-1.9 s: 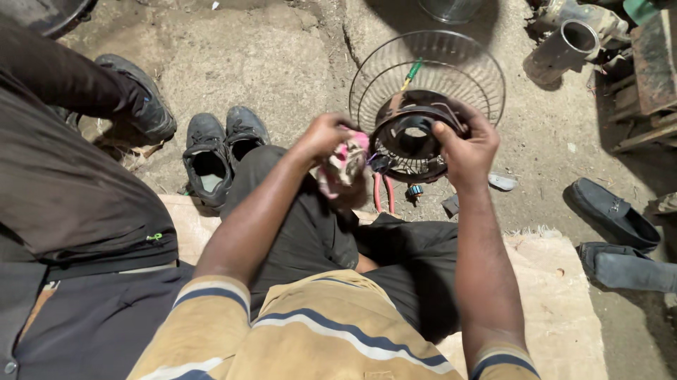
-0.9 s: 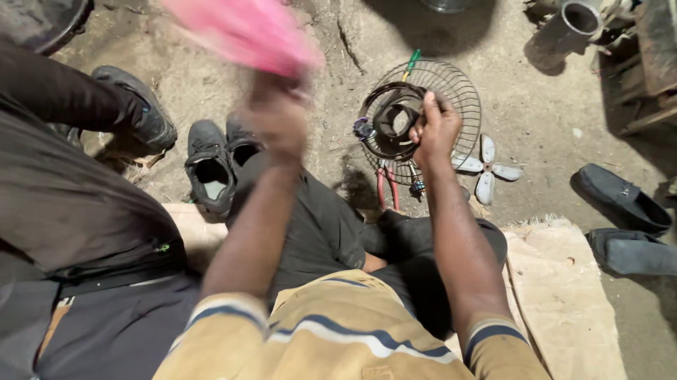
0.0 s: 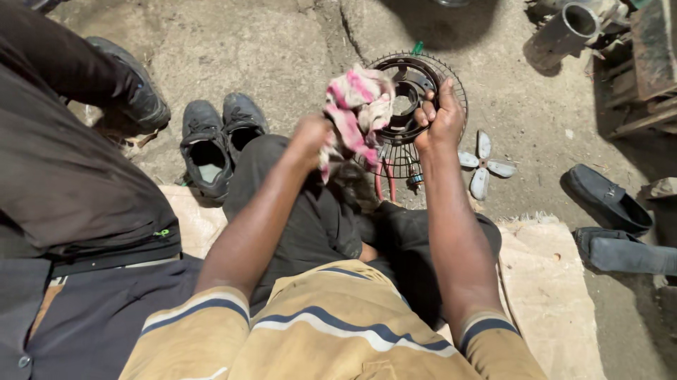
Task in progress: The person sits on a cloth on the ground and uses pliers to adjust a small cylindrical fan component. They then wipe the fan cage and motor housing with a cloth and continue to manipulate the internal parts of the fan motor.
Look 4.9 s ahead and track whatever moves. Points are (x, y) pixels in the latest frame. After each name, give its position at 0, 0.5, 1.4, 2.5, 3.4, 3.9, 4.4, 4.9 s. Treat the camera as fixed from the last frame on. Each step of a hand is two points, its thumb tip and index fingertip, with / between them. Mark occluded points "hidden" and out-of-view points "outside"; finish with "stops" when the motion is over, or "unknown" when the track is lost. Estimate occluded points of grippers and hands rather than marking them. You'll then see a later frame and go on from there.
pink and white rag: (358, 108) (328, 114) (284, 81) (151, 248) stops
wire fan cage with motor housing: (404, 108) (367, 120) (323, 147) (312, 145) (279, 155) stops
round black motor end cap with wires: hidden (421, 164) (421, 164) (421, 164) (421, 164) (421, 164) (421, 164) (422, 178)
left hand: (335, 122)/(344, 121) (335, 117)/(326, 110) (263, 86)/(263, 77) (307, 123)/(293, 105) (264, 82)/(259, 79) (335, 157)/(350, 151) (387, 188)/(385, 182) (377, 201)/(376, 197)
right hand: (454, 80)/(440, 86) (400, 94)/(390, 99) (355, 131)/(358, 118) (420, 182)/(422, 175) (413, 186)/(419, 183) (420, 191)/(419, 182) (419, 184)/(426, 182) (418, 184)/(418, 184)

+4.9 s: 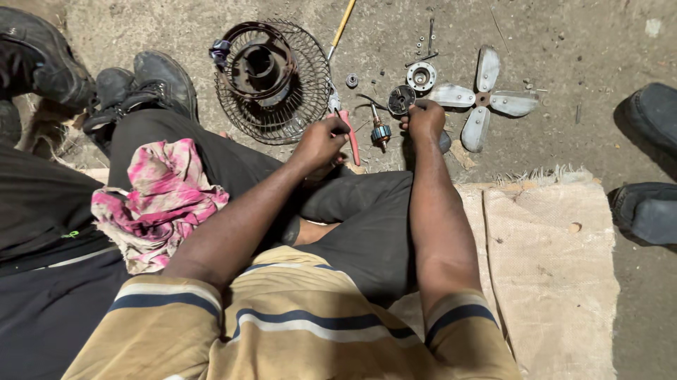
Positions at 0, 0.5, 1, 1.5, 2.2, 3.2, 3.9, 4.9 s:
round black motor end cap with wires: (401, 100) (376, 104) (224, 173) (208, 183) (197, 183) (196, 183) (188, 183) (187, 178)
left hand: (345, 137)/(347, 132) (290, 142)/(291, 130) (230, 169)/(237, 151) (223, 184)/(228, 168) (228, 187)/(232, 169) (223, 191)/(229, 169) (216, 189)/(219, 166) (220, 191)/(225, 176)
right hand: (412, 102)/(413, 102) (395, 114)/(394, 112) (271, 181)/(273, 175) (259, 193)/(262, 184) (236, 188)/(240, 174) (245, 192)/(247, 185) (237, 196)/(238, 194) (237, 198)/(234, 190)

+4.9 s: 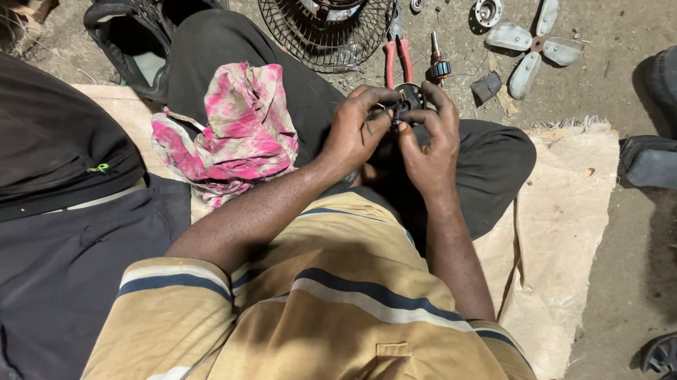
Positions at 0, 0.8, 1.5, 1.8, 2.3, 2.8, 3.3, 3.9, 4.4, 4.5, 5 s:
round black motor end cap with wires: (408, 103) (408, 107) (405, 107) (403, 107) (405, 106) (401, 110) (395, 106) (404, 104) (405, 102) stops
left hand: (387, 116)/(393, 97) (393, 110)/(390, 102) (393, 105)/(381, 108) (395, 107)/(386, 108) (395, 112)/(389, 103) (397, 106)/(387, 101) (385, 105)/(378, 103) (393, 99)/(387, 96) (393, 106)/(384, 86) (393, 106)/(381, 83) (394, 118)/(398, 102)
right hand: (404, 127)/(407, 118) (392, 129)/(404, 112) (399, 125)/(405, 115) (404, 124)/(407, 116) (403, 121)/(409, 115) (423, 111)/(422, 107) (484, 26)/(502, 4) (427, 109)/(430, 84) (400, 128)/(411, 99) (404, 124)/(417, 97) (397, 124)/(412, 96)

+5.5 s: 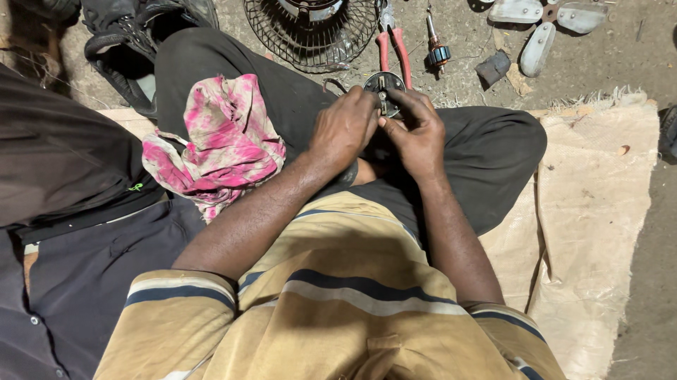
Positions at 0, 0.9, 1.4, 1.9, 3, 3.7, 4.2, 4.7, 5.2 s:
right hand: (381, 121)/(390, 91) (381, 123)/(388, 95) (379, 124)/(387, 96) (380, 119)/(391, 89) (377, 114)/(386, 101) (377, 113)/(383, 102) (380, 110)/(385, 100) (378, 115)/(382, 96) (372, 116)/(380, 105)

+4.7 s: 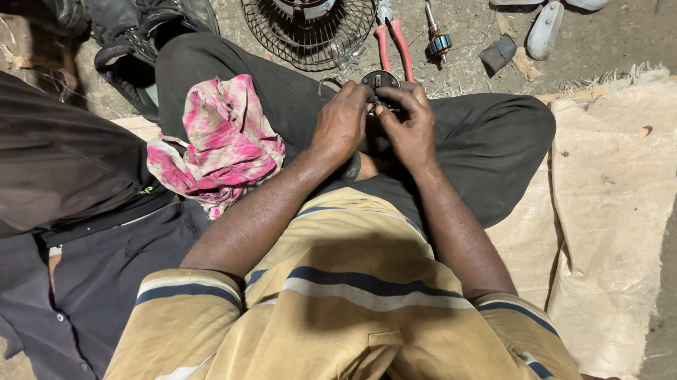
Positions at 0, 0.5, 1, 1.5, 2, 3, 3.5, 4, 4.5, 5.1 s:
right hand: (379, 110)/(381, 90) (374, 111)/(381, 100) (376, 110)/(384, 101) (379, 107)/(384, 101) (382, 106)/(388, 101) (384, 104)/(389, 99) (383, 107)/(387, 103) (382, 107)/(385, 103) (379, 108)/(383, 104) (396, 100)/(393, 94)

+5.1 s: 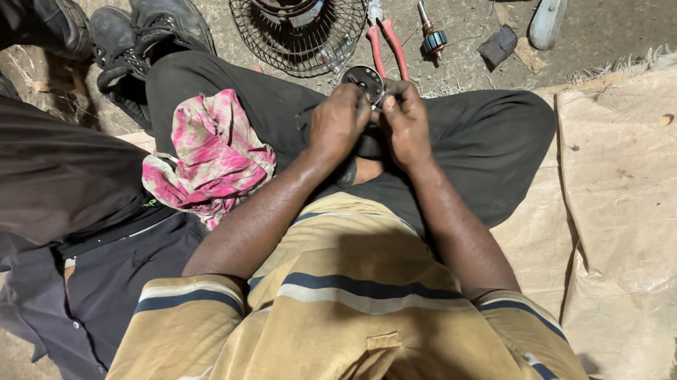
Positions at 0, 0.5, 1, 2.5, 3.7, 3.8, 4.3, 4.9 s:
round black motor end cap with wires: (363, 87) (383, 68) (413, 10) (398, 9) (370, 7) (371, 2) (394, 5) (385, 3)
left hand: (368, 100)/(358, 96) (382, 95)/(371, 84) (409, 8)/outside outside (356, 6)/outside outside (394, 31)/outside (368, 12)/outside
right hand: (387, 98)/(384, 92) (411, 64)/(405, 55) (430, 1)/outside (411, 18)/outside (402, 7)/outside (408, 3)/outside outside outside

